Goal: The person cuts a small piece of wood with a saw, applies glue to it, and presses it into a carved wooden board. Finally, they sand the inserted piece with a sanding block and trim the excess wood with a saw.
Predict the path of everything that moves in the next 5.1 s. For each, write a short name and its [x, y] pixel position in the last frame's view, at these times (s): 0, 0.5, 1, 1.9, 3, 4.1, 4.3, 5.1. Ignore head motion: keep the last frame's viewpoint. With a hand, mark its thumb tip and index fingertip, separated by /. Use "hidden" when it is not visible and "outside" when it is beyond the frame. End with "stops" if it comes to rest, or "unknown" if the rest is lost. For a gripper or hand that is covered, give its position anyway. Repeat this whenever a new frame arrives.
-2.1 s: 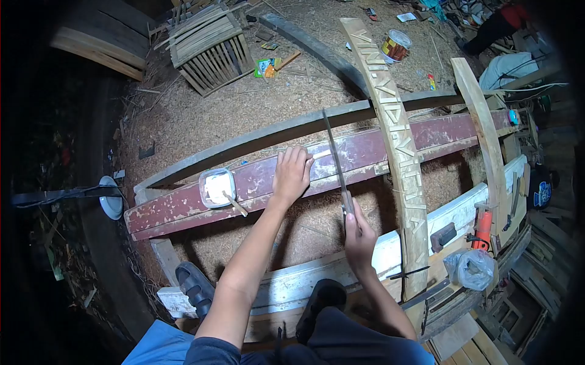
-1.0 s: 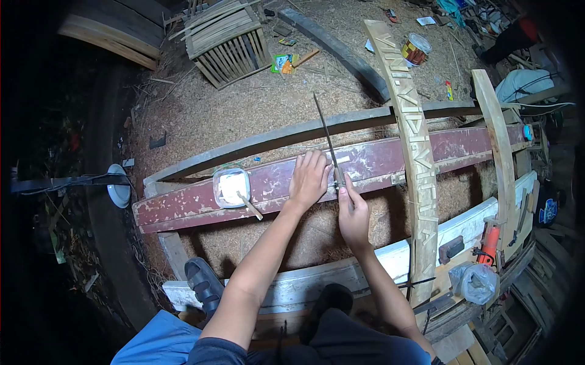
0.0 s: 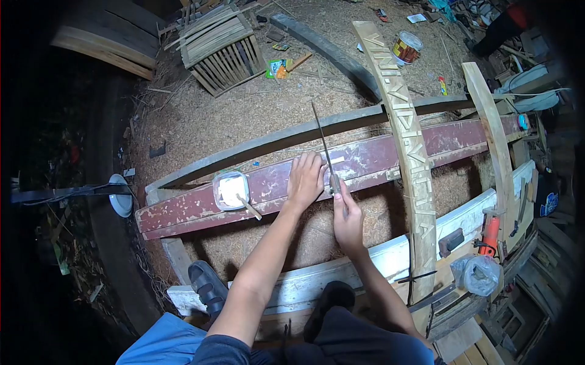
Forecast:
hand saw with wooden handle: [332, 171] [352, 215] [338, 173] [336, 176] [336, 172] [345, 209] [357, 209] [336, 176]
right hand: [338, 193]/[341, 176] [362, 247]/[366, 231] [348, 200]/[351, 184] [343, 196]/[345, 182] [347, 196]/[349, 177] [354, 235]/[355, 220] [363, 235]/[366, 219] [345, 197]/[347, 185]

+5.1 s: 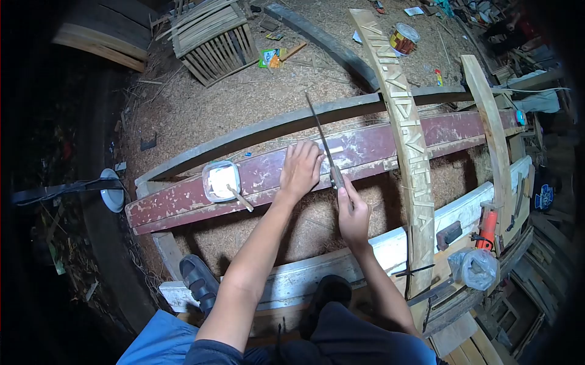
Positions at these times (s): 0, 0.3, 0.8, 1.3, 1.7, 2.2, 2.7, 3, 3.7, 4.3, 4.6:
hand saw with wooden handle: [332, 164] [332, 162] [338, 179] [338, 187] [344, 205] [365, 191] [348, 179] [330, 177] [322, 186] [317, 180] [317, 183]
thin pale wood strip: [329, 152] [329, 149] [331, 153] [329, 152] [330, 150] [323, 152] [317, 155] [312, 156] [317, 160] stops
left hand: [322, 154]/[317, 152] [324, 154]/[318, 151] [323, 155]/[316, 151] [323, 155]/[317, 151] [324, 153]/[318, 150] [321, 153]/[319, 150] [315, 156]/[311, 149] [315, 158]/[312, 149] [315, 164]/[314, 156] stops
right hand: [341, 187]/[343, 174] [343, 185]/[346, 168] [348, 204]/[350, 188] [348, 212]/[349, 195] [353, 230]/[356, 213] [366, 228]/[377, 205] [354, 221]/[367, 188] [325, 211]/[341, 191] [319, 219]/[333, 201] [316, 215]/[330, 196] [314, 216]/[330, 197]

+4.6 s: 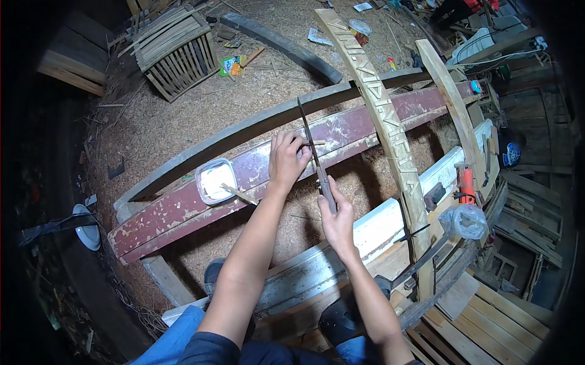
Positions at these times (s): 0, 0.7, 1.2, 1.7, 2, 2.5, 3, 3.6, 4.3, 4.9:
left hand: [305, 147]/[305, 142] [305, 150]/[305, 142] [305, 150]/[306, 143] [305, 149]/[307, 143] [305, 151]/[306, 144] [305, 147]/[306, 142] [298, 115]/[292, 104] [292, 126]/[282, 100] [294, 127]/[284, 98] [296, 126]/[290, 97]
right hand: [322, 194]/[331, 175] [321, 193]/[326, 181] [321, 192]/[324, 182] [321, 192]/[326, 178] [320, 187]/[325, 172] [321, 187]/[325, 174] [321, 190]/[325, 177] [317, 187]/[322, 177] [320, 193]/[325, 181] [320, 197]/[323, 186]

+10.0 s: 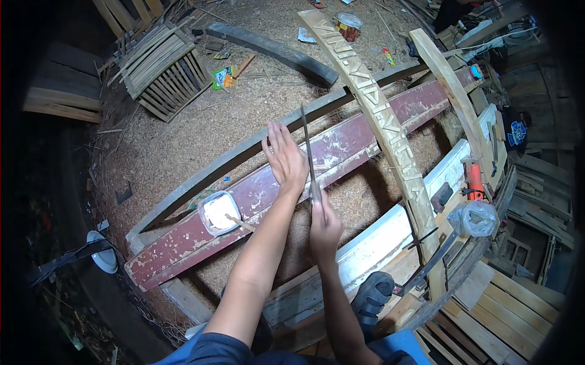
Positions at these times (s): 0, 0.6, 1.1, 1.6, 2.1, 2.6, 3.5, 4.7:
hand saw with wooden handle: [313, 176] [314, 176] [313, 192] [318, 196] [359, 165] [341, 151] [354, 199] [357, 200]
thin pale wood strip: [317, 167] [319, 170] [317, 169] [312, 181] [313, 184] [324, 238] [316, 302] [324, 268]
left hand: [293, 143]/[281, 120] [293, 145]/[282, 120] [293, 145]/[280, 121] [300, 178]/[300, 169] [314, 182]/[311, 175] [303, 253]/[302, 242] [313, 301]/[255, 308] [305, 263]/[304, 249]
right hand: [318, 204]/[322, 190] [318, 201]/[323, 185] [316, 217]/[321, 202] [323, 220]/[326, 207] [358, 196]/[370, 179] [354, 230]/[356, 195] [358, 286]/[354, 262] [354, 268]/[358, 237]

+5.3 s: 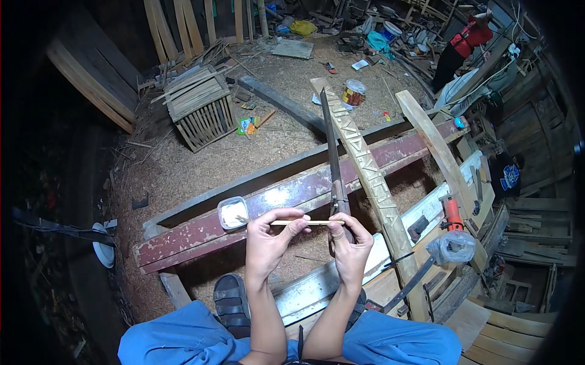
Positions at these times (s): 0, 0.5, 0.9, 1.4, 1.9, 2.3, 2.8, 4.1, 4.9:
hand saw with wooden handle: [335, 175] [334, 174] [326, 186] [301, 196] [294, 197] [295, 197] [294, 202] [293, 196] [298, 208]
thin pale wood strip: [307, 223] [308, 223] [291, 195] [291, 193] [294, 191] stops
left hand: [304, 220]/[302, 210] [304, 229]/[299, 215] [289, 198]/[286, 192] [289, 193]/[287, 187] [275, 174]/[270, 165] [274, 173]/[266, 161] [276, 172]/[267, 159] [280, 181]/[267, 159] [279, 177]/[264, 155]
right hand: [328, 221]/[329, 216] [318, 224]/[325, 214] [320, 213]/[336, 200] [302, 218]/[311, 207] [296, 218]/[302, 211] [296, 216]/[303, 208] [298, 219]/[303, 211] [301, 216]/[304, 208] [302, 223]/[306, 217]

